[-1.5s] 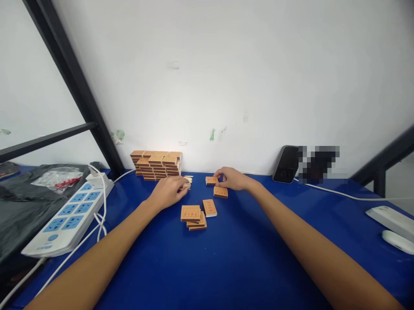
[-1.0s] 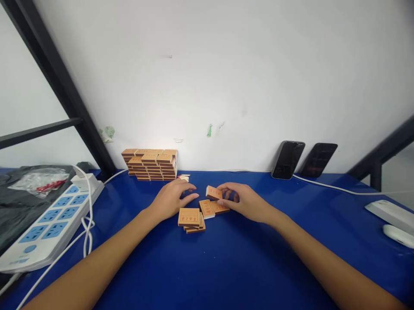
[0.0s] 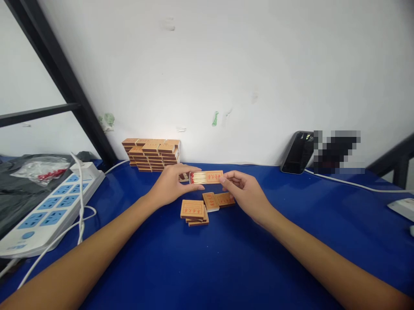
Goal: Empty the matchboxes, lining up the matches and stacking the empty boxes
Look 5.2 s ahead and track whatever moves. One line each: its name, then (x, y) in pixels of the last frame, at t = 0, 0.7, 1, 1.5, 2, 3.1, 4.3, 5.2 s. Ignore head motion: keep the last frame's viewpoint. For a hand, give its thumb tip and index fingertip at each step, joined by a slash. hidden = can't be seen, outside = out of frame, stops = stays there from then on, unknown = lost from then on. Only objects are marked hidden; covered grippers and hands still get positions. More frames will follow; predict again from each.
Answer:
orange matchbox (outer sleeve): (214, 177) (230, 180) stops
orange matchbox (outer sleeve): (225, 199) (224, 199) (226, 184) (208, 178) (206, 178) (233, 175) hidden hidden
orange matchbox (outer sleeve): (211, 201) (211, 201) (211, 201) (211, 201) (211, 201) (211, 201) (213, 184) (206, 179)
white tray of matches: (198, 177) (188, 188) stops
left hand: (205, 188)/(202, 171) (193, 194)/(189, 184) (200, 182)/(196, 170) (203, 188)/(202, 175) (205, 187)/(206, 174) (194, 189)/(190, 178) (201, 188)/(202, 169) (209, 191)/(206, 171)
right hand: (219, 176)/(220, 182) (230, 202)/(227, 187) (230, 193)/(229, 184) (213, 186)/(214, 174) (213, 182)/(216, 179) (238, 175)/(242, 174) (215, 193)/(215, 176) (211, 183)/(215, 177)

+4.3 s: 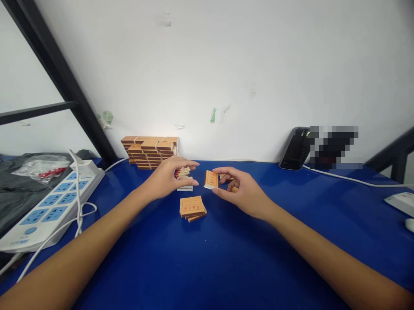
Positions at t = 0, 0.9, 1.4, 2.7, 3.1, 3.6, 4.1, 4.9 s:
orange matchbox (outer sleeve): (212, 180) (204, 176) (206, 173) (232, 172) (234, 167) stops
orange matchbox (outer sleeve): (191, 205) (191, 205) (191, 205) (191, 205) (191, 205) (191, 205) (192, 205) (211, 179)
left hand: (199, 184)/(200, 165) (207, 187)/(204, 167) (205, 184)/(203, 170) (185, 186)/(184, 177) (189, 168)/(185, 165) (191, 169)/(189, 169) (191, 221)/(189, 201) (206, 188)/(205, 175)
right hand: (213, 189)/(213, 172) (209, 179)/(213, 173) (214, 177)/(218, 171) (237, 169)/(237, 174) (237, 164)/(242, 176) (233, 165)/(242, 173) (226, 170)/(232, 178) (213, 182)/(213, 185)

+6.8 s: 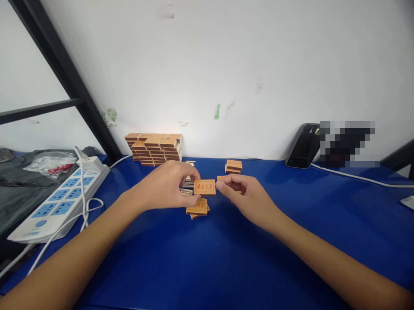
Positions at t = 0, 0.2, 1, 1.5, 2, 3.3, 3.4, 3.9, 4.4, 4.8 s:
orange matchbox (outer sleeve): (204, 187) (207, 187) (220, 178) (230, 176) (223, 175) (215, 172) stops
orange matchbox (outer sleeve): (197, 207) (197, 207) (197, 207) (197, 207) (199, 205) (214, 181) (214, 179) (218, 175) (217, 179) (217, 179)
white tray of matches: hidden hidden (184, 185) (184, 192) (186, 196) stops
left hand: (195, 195)/(197, 188) (197, 195)/(200, 187) (178, 192)/(180, 180) (177, 199)/(180, 186) (198, 217)/(185, 200) (209, 192)/(212, 179) (210, 190)/(211, 175) (203, 187)/(200, 171) stops
right hand: (215, 183)/(220, 194) (215, 181)/(221, 194) (225, 175)/(234, 187) (230, 173)/(236, 182) (232, 172)/(240, 182) (220, 180)/(226, 177) (221, 178)/(224, 179) (226, 173)/(232, 183) (221, 179)/(227, 188) (221, 179)/(228, 189)

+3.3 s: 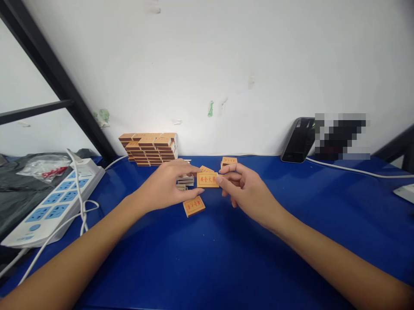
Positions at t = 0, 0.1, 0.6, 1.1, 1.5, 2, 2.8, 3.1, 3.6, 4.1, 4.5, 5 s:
orange matchbox (outer sleeve): (207, 179) (207, 177) (211, 173) (210, 176) (209, 177) (209, 175) (222, 171) stops
orange matchbox (outer sleeve): (194, 206) (194, 206) (194, 206) (194, 206) (194, 206) (194, 206) (194, 206) (194, 206) (198, 208) (208, 184) (212, 181) (233, 163)
white tray of matches: hidden hidden (193, 174) (192, 175) (191, 176) (191, 174) (178, 185) (178, 189) stops
white tray of matches: hidden hidden hidden hidden hidden hidden hidden hidden hidden hidden (195, 182) (201, 198)
left hand: (202, 190)/(205, 177) (203, 188)/(204, 173) (197, 185)/(194, 170) (197, 186)/(196, 170) (194, 187)/(195, 169) (191, 185)/(192, 169) (173, 193)/(174, 180) (171, 197)/(173, 185) (188, 187)/(184, 175) (201, 192)/(201, 181) (204, 190)/(203, 177) (203, 206)/(204, 194)
right hand: (213, 177)/(220, 174) (214, 175)/(218, 176) (219, 170)/(226, 180) (214, 177)/(221, 185) (214, 176)/(222, 186) (215, 175)/(222, 184) (224, 170)/(233, 178) (228, 172)/(236, 173) (206, 214)/(203, 203) (213, 193)/(213, 180) (211, 183)/(216, 187) (230, 165)/(236, 175)

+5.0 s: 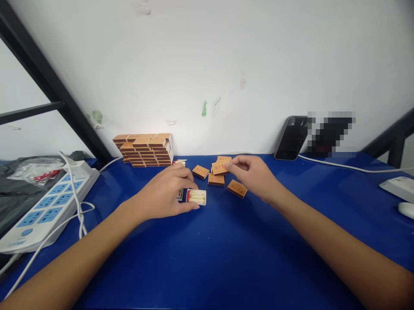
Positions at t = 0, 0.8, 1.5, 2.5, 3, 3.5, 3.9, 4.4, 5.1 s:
orange matchbox (outer sleeve): (237, 189) (237, 189) (237, 189) (237, 189) (237, 189) (236, 191) (215, 166) hidden hidden
orange matchbox (outer sleeve): (216, 180) (213, 190) (216, 182) (217, 183) (234, 170) (239, 186) (221, 163) (203, 159) (187, 156)
orange matchbox (outer sleeve): (224, 162) (216, 178) (218, 176) (218, 178) (235, 164) (240, 181) (222, 158) (180, 154) (177, 158)
left hand: (198, 205)/(199, 193) (184, 171)/(182, 171) (178, 166)/(178, 167) (178, 166)/(178, 168) (178, 167)/(177, 168) (177, 165)/(177, 166) (141, 139)/(140, 146) (144, 144)/(142, 154) (149, 147)/(148, 156)
right hand: (224, 164)/(230, 173) (217, 185)/(212, 181) (217, 182)/(219, 174) (214, 185)/(223, 181) (228, 175)/(237, 171) (237, 193)/(249, 189) (215, 170)/(225, 167) (183, 157)/(183, 149) (184, 157)/(188, 151)

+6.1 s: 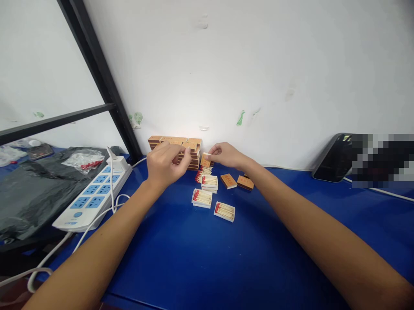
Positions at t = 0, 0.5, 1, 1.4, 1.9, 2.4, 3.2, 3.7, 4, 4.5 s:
orange matchbox (outer sleeve): (228, 181) (228, 181) (228, 181) (228, 181) (228, 181) (228, 180) (223, 162) (222, 166) (217, 162) (216, 163)
right hand: (205, 157)/(210, 157) (212, 150)/(215, 157) (206, 153)/(213, 153) (208, 160)/(213, 154) (210, 163)/(212, 156) (228, 188)/(240, 181) (229, 161)/(231, 164) (228, 170)/(228, 163) (222, 165)/(222, 162) (248, 193)/(254, 184)

